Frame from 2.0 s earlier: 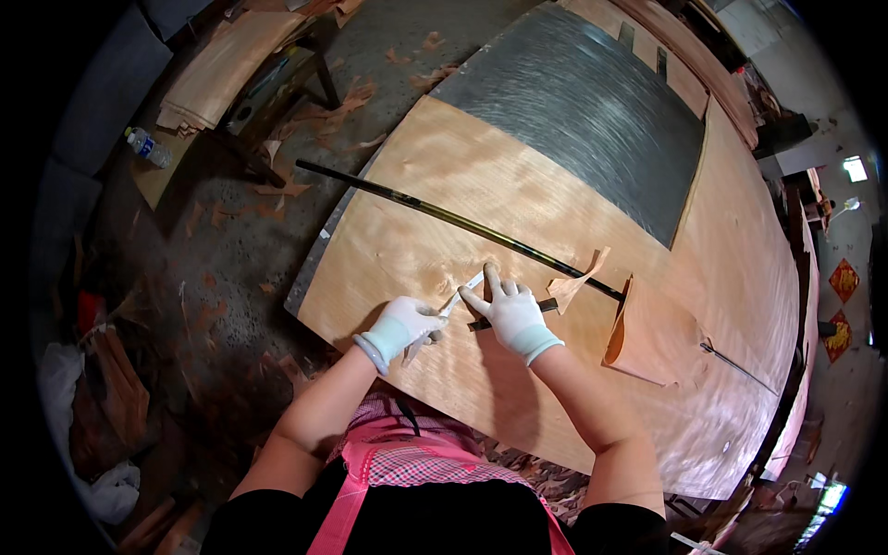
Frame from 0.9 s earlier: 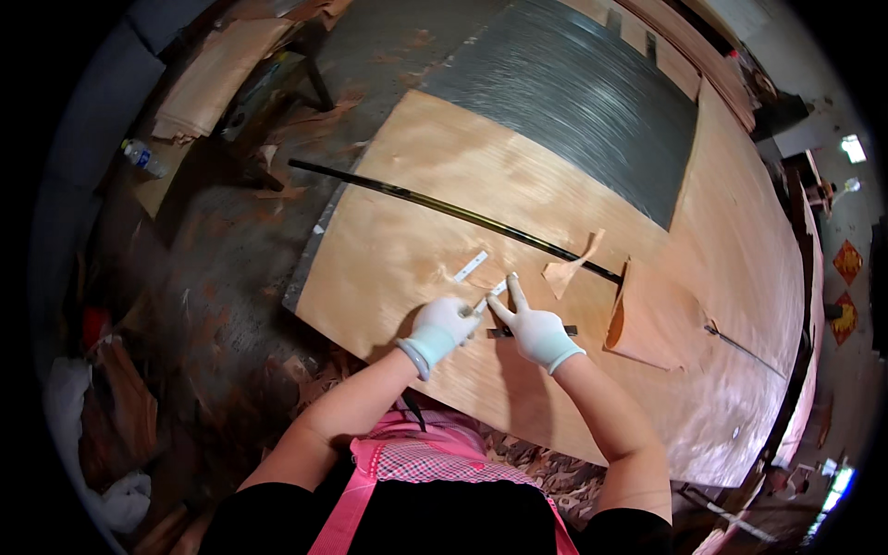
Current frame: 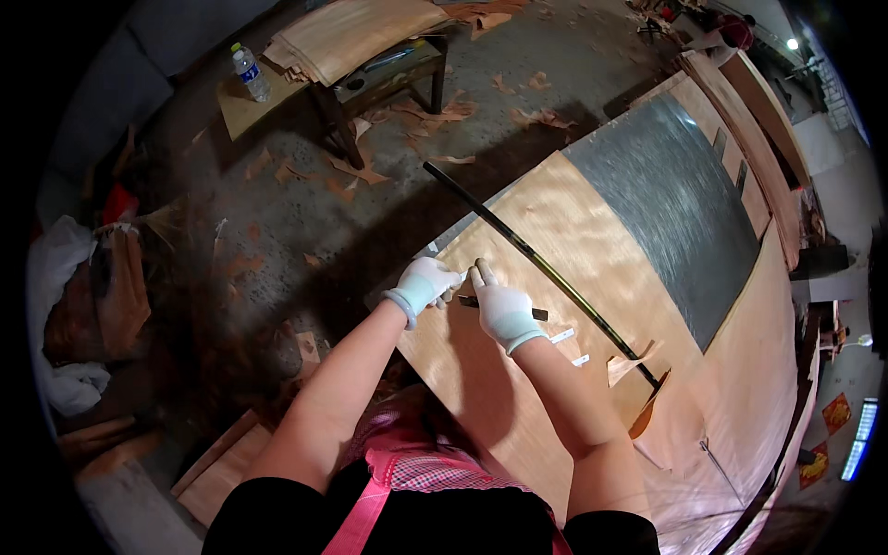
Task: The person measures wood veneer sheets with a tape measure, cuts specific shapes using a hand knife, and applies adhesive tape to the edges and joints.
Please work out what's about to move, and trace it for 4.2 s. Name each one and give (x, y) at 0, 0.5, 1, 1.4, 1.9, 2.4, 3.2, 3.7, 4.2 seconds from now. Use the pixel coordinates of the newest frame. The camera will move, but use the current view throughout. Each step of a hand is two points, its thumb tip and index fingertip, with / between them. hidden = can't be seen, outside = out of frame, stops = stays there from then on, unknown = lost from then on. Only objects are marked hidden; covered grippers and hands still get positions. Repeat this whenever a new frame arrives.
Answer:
black hand knife: (499, 308) (494, 321) (503, 364) (495, 362) (521, 470) (536, 532) outside outside outside
veneer offcut with leaf-shaped cutouts: (669, 423) (669, 423) (669, 423) (669, 423) (669, 423) (677, 438) outside stops
short white tape strip: hidden hidden (490, 318) (485, 318) (500, 334) (500, 334) hidden hidden hidden
left hand: (460, 277)/(455, 287) (421, 268)/(409, 276) (490, 319)/(480, 328) (439, 321)/(424, 310) (586, 403)/(607, 389) (645, 416)/(642, 412) (651, 544)/(656, 544) (654, 547)/(666, 538) (652, 550)/(657, 550)
right hand: (493, 304)/(477, 265) (482, 314)/(456, 281) (499, 366)/(494, 325) (485, 356)/(467, 321) (513, 474)/(533, 447) (528, 547)/(552, 533) outside outside outside

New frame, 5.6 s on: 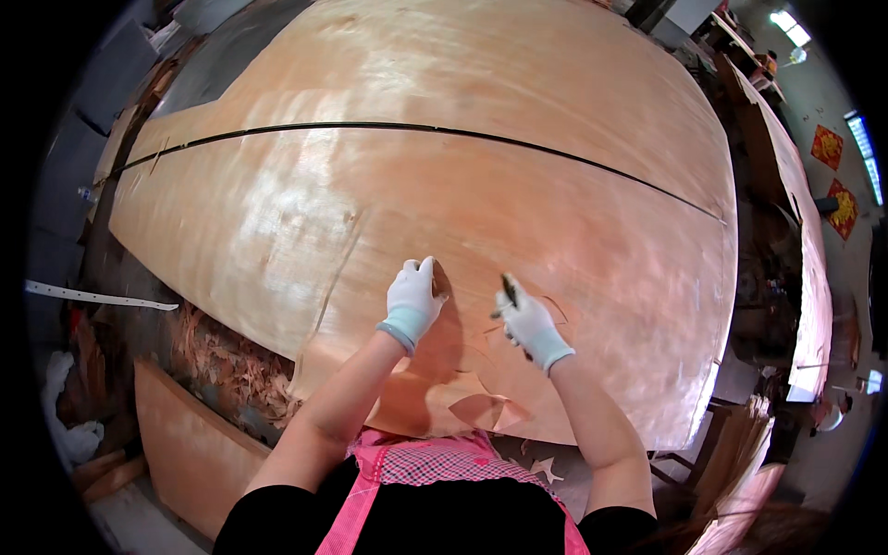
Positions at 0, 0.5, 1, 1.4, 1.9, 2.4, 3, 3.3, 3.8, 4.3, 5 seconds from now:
black hand knife: (509, 291) (456, 305) (538, 292) (470, 269) (539, 335) (507, 320) (482, 302) (488, 287) (495, 284) (494, 278) (279, 258)
veneer offcut with leaf-shaped cutouts: (416, 326) (420, 317) (425, 320) (421, 320) (430, 319) (404, 319) (401, 322) (418, 350) (413, 367) (270, 237) (262, 233)
oval veneer patch: hidden hidden hidden hidden hidden (489, 288) (485, 274) (469, 295) (475, 291) (482, 284) hidden
long perforated white tape: (100, 297) (100, 297) (100, 297) (100, 297) (100, 297) (100, 297) (100, 297) (100, 297) (100, 297) (100, 297) (44, 262)
left hand: (440, 289)/(434, 267) (432, 280)/(428, 255) (455, 290)/(425, 254) (455, 291)/(421, 250) (452, 288)/(420, 248) (450, 286)/(403, 241) (426, 237)/(434, 224) (379, 354)/(375, 350) (357, 350)/(358, 348) (213, 258)/(194, 242) (118, 272)/(132, 246)
right hand: (504, 301)/(512, 272) (464, 326)/(459, 290) (564, 297)/(531, 298) (495, 270)/(461, 271) (540, 359)/(550, 319) (502, 323)/(507, 325) (494, 303)/(473, 294) (489, 300)/(484, 296) (492, 294)/(491, 292) (490, 287)/(491, 282) (289, 261)/(265, 262)

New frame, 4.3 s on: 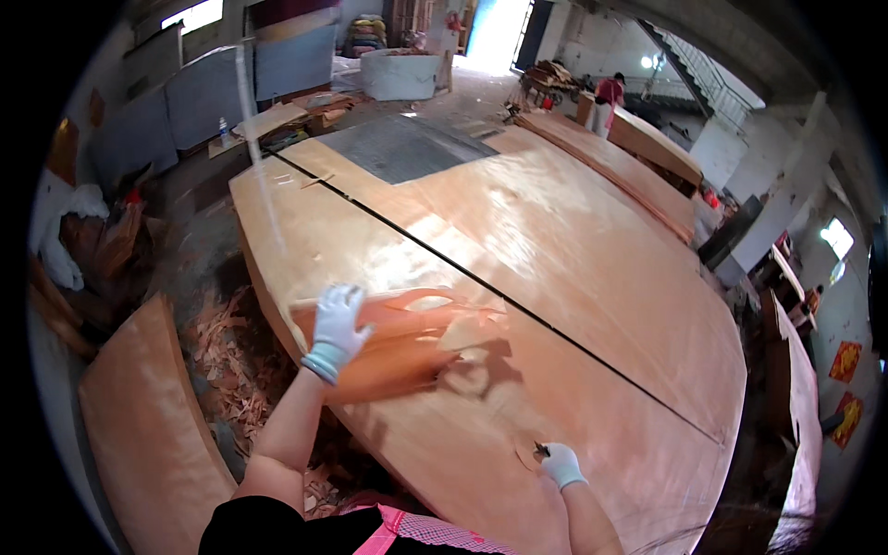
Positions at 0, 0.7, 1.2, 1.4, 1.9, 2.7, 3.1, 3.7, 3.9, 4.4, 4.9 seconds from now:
black hand knife: (541, 450) (427, 357) (324, 240) (371, 312) (445, 448) (535, 464) (534, 465) (534, 465) (561, 456) (559, 506) (558, 512)
long perforated white tape: (255, 146) (291, 166) (269, 148) (295, 152) (299, 222) stops
short white tape strip: hidden hidden hidden hidden (393, 449) (508, 430) (513, 437) (515, 437) (522, 435) stops
short white tape strip: hidden hidden hidden hidden hidden hidden hidden hidden (533, 446) (558, 475) (560, 475)
left hand: (366, 315)/(362, 292) (300, 253)/(332, 251) (314, 296)/(329, 289) (303, 288)/(314, 283) (408, 372)/(425, 383) (496, 438)/(493, 444) (511, 438)/(506, 446) (465, 418)/(454, 424) (507, 452)/(504, 459) (542, 481)/(533, 490) (535, 459)/(526, 465)
right hand: (536, 455)/(537, 452) (433, 363)/(413, 351) (297, 247)/(306, 250) (343, 310)/(351, 318) (424, 442)/(425, 423) (523, 463)/(519, 447) (517, 466)/(519, 438) (515, 472)/(505, 445) (556, 457)/(555, 437) (549, 506)/(548, 475) (541, 513)/(538, 483)

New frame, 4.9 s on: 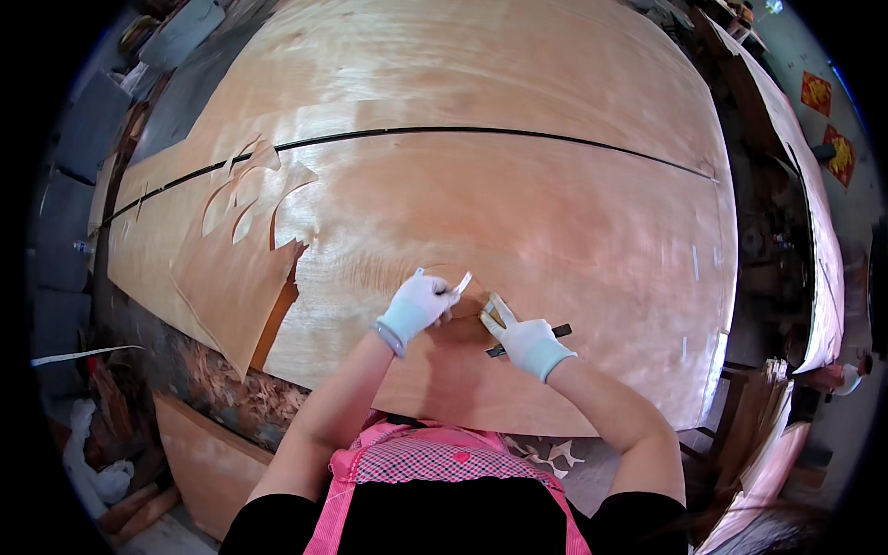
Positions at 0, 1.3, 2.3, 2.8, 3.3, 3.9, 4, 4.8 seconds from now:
black hand knife: (527, 340) (468, 346) (331, 286) (286, 292) (307, 71) (196, 334) (184, 339) (172, 192)
veneer offcut with leaf-shaped cutouts: (239, 261) (239, 261) (251, 265) (250, 271) (264, 58) (273, 65) stops
left hand: (456, 295)/(453, 306) (357, 342)/(340, 332) (248, 351)/(254, 345) (257, 355)/(264, 354) (245, 377)/(249, 373) (207, 416)/(215, 407) (200, 416)/(207, 409) (140, 352)/(146, 349)
right hand: (508, 350)/(485, 316) (472, 344)/(447, 309) (314, 294)/(327, 293) (276, 293)/(290, 288) (297, 84)/(306, 72) (194, 340)/(193, 333) (182, 345)/(182, 339) (168, 195)/(177, 188)

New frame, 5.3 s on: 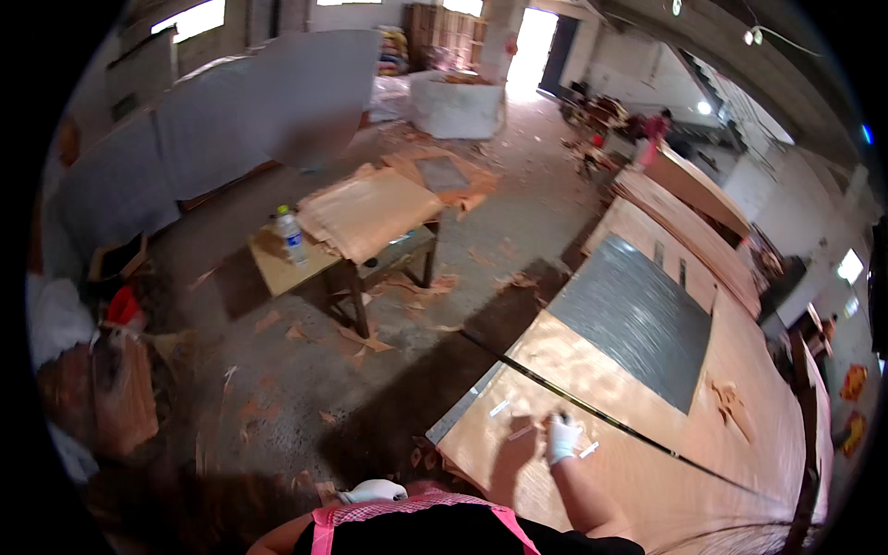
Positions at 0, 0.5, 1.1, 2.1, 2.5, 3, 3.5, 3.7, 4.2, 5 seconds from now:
black hand knife: (563, 418) (523, 365) (515, 373) (582, 412) (435, 519) (402, 470) (461, 436) (454, 444) (331, 464) (170, 503)
long black and gold rod: (597, 413) (597, 413) (597, 413) (612, 422) (466, 411) (470, 402) (445, 414) hidden hidden hidden
large veneer sheet: (597, 451) (597, 451) (607, 521) (624, 523) (627, 541) outside outside outside outside outside
left hand: (401, 503)/(402, 502) (391, 425)/(397, 431) (456, 352)/(463, 355) (465, 384)/(455, 384) (459, 412)/(446, 411) (465, 409)/(454, 406) (427, 397)/(423, 393) (403, 408)/(406, 400) (425, 423)/(423, 427) (398, 500)/(393, 515)
right hand: (552, 412)/(549, 412) (510, 363)/(515, 360) (510, 371)/(515, 365) (581, 401)/(581, 405) (449, 537)/(449, 530) (420, 484)/(416, 475) (471, 427)/(467, 427) (466, 440)/(456, 434) (351, 505)/(344, 485) outside/(165, 528)

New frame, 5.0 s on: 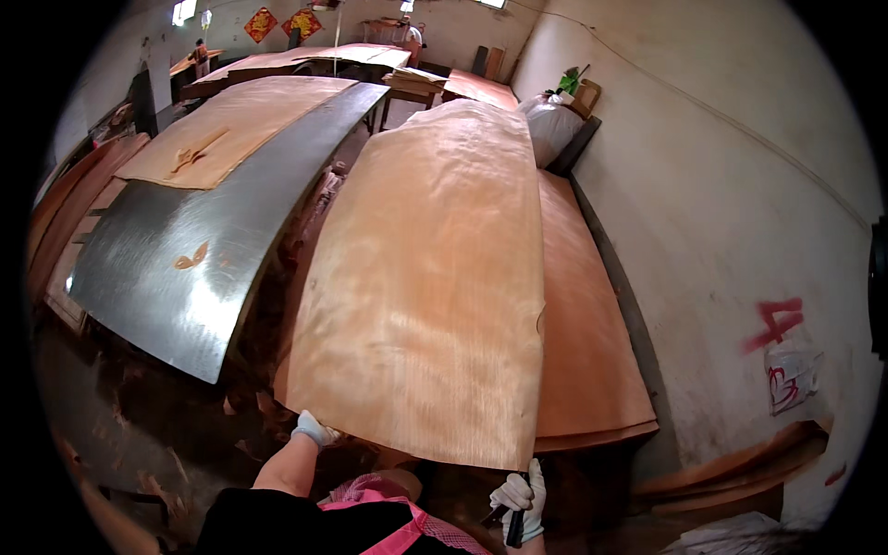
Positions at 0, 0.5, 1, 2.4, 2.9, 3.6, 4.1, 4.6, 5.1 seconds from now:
black hand knife: (505, 519) (619, 478) (674, 442) hidden hidden (655, 432) (654, 439) (647, 439) (642, 436)
large veneer sheet: (430, 271) (510, 288) (565, 318) (538, 338) (529, 354) (534, 356) (533, 360) (537, 370) (548, 360)
left hand: (312, 403)/(329, 400) (326, 404)/(333, 400) (403, 429)/(405, 424) (478, 444)/(476, 445) (498, 452)/(491, 458) (505, 440)/(501, 445) (490, 446)/(493, 452) (479, 453)/(480, 459) (516, 446)/(511, 447)
right hand: (538, 460)/(535, 493) (627, 439)/(624, 458) (674, 425)/(673, 439) (655, 410)/(655, 419) (655, 420)/(656, 422) (648, 413)/(648, 418) (648, 419)/(647, 425) (642, 423)/(642, 428) (640, 425)/(638, 427)

